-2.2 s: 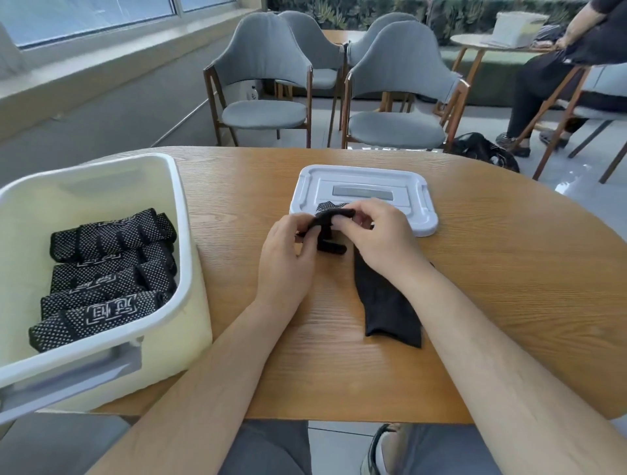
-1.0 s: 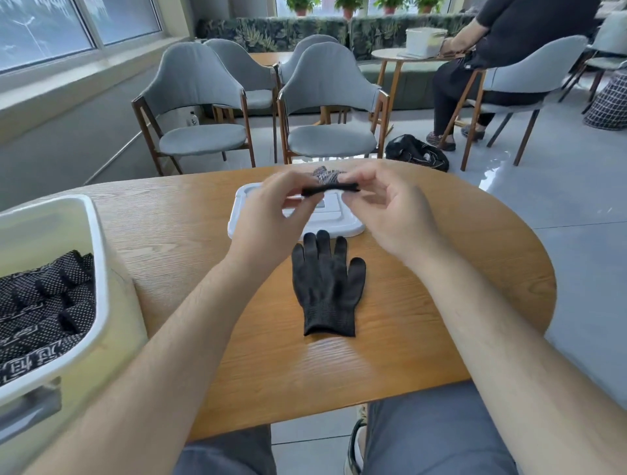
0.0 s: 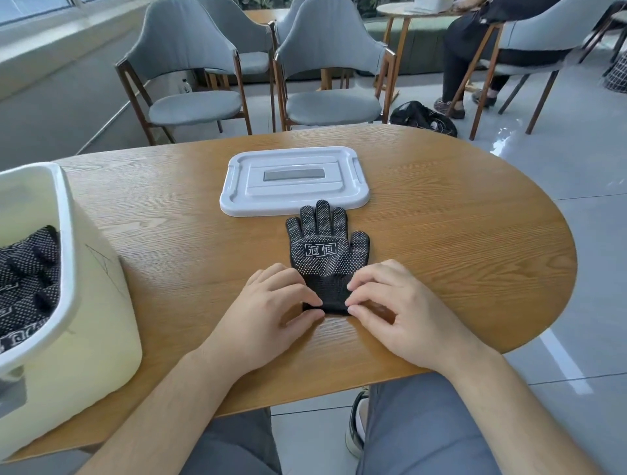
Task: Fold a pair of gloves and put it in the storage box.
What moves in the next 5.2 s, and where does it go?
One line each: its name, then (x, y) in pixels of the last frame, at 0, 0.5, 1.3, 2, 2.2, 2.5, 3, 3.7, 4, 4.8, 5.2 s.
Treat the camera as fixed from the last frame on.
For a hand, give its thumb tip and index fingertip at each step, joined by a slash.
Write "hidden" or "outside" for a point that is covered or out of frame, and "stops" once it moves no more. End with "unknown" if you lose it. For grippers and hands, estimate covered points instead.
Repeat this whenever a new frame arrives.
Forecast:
left hand: (324, 310)/(318, 303) (321, 283)/(320, 289) (353, 291)/(353, 265) (358, 292)/(355, 266) (354, 292)/(355, 264) (355, 295)/(355, 269) (351, 294)/(354, 269) (350, 294)/(351, 269) (346, 287)/(350, 270) (318, 270)/(320, 234) (323, 275)/(320, 238)
right hand: (352, 308)/(348, 307) (355, 295)/(355, 298) (345, 214)/(353, 218) (330, 202)/(335, 212) (318, 212)/(329, 215) (317, 216)/(327, 218) (300, 216)/(310, 212) (287, 221)/(296, 218) (307, 196)/(321, 181) (330, 254)/(320, 234) (324, 266)/(322, 231)

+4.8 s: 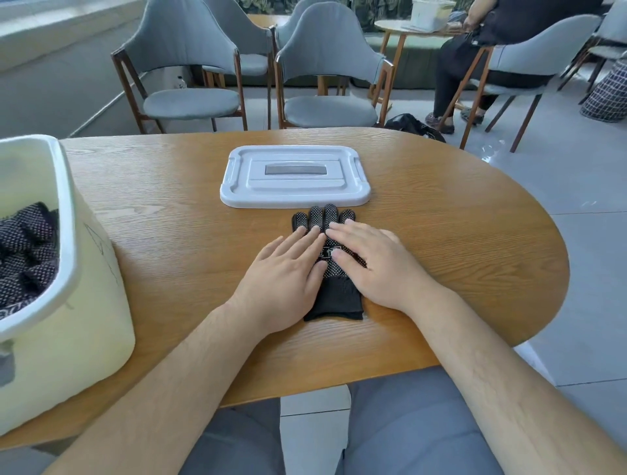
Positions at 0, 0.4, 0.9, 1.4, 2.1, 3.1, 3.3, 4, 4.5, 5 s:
black glove with white grip dots and logo: (330, 261) (330, 261) (330, 261) (332, 258) (335, 243) (331, 254) (336, 265) stops
plain black glove: hidden hidden hidden (336, 303) (335, 271) (333, 279) (337, 278) hidden hidden hidden
left hand: (324, 261)/(324, 228) (328, 267)/(324, 231) (327, 262)/(323, 227) (331, 311)/(324, 294) (335, 281)/(328, 249) (321, 285)/(322, 274) (321, 284)/(323, 270) (329, 287)/(325, 260) (329, 255)/(335, 240) (335, 283)/(330, 256)
right hand: (334, 247)/(324, 228) (329, 259)/(326, 225) (338, 260)/(339, 223) (344, 323)/(339, 290) (355, 265)/(348, 260) (355, 283)/(344, 273) (357, 283)/(343, 266) (351, 280)/(342, 259) (351, 251)/(348, 254) (347, 239)/(346, 256)

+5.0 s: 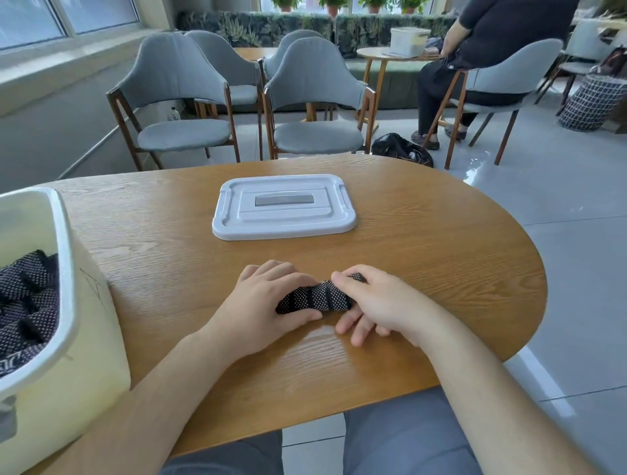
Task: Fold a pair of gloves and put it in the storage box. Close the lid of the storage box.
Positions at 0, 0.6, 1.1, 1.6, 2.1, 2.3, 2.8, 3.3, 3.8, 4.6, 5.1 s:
black glove with white grip dots and logo: (321, 296) (329, 283) (340, 247) (92, 237) outside outside outside outside outside stops
white plastic box lid with gray handle: (284, 205) (284, 205) (284, 205) (284, 205) (284, 205) (284, 205) (284, 205) (284, 205) (284, 205) (282, 198) (285, 176)
left hand: (322, 313)/(317, 285) (308, 258)/(305, 268) (313, 229)/(314, 230) (101, 208)/(107, 206) outside outside outside outside/(3, 296) (52, 167)/(71, 176) (243, 198)/(235, 203) (214, 179)/(211, 180)
right hand: (332, 269)/(333, 285) (343, 267)/(337, 265) (346, 233)/(345, 230) (157, 201)/(164, 197) outside outside outside/(3, 288) (40, 286)/(49, 278) (79, 161)/(93, 177) (324, 201)/(343, 184) (334, 183)/(349, 169)

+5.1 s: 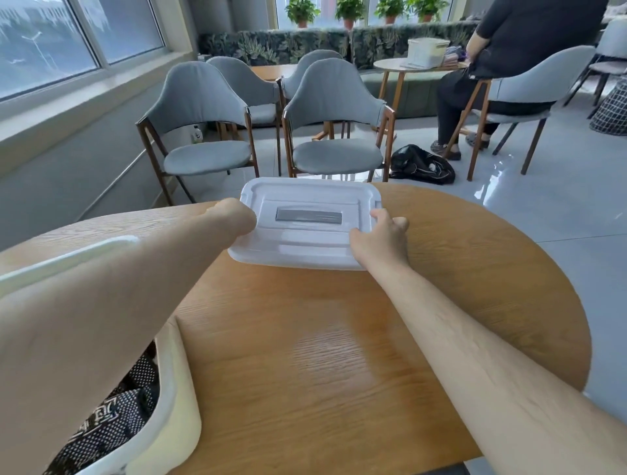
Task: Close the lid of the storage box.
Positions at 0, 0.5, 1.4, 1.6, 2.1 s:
white plastic box lid with gray handle: (309, 221) (187, 218) (70, 343) (74, 347) (71, 353)
left hand: (240, 225)/(236, 224) (101, 200)/(122, 203) (26, 262)/(51, 256) (33, 261)/(55, 257) (24, 268)/(47, 262)
right hand: (358, 229)/(373, 212) (238, 270)/(215, 222) outside outside outside

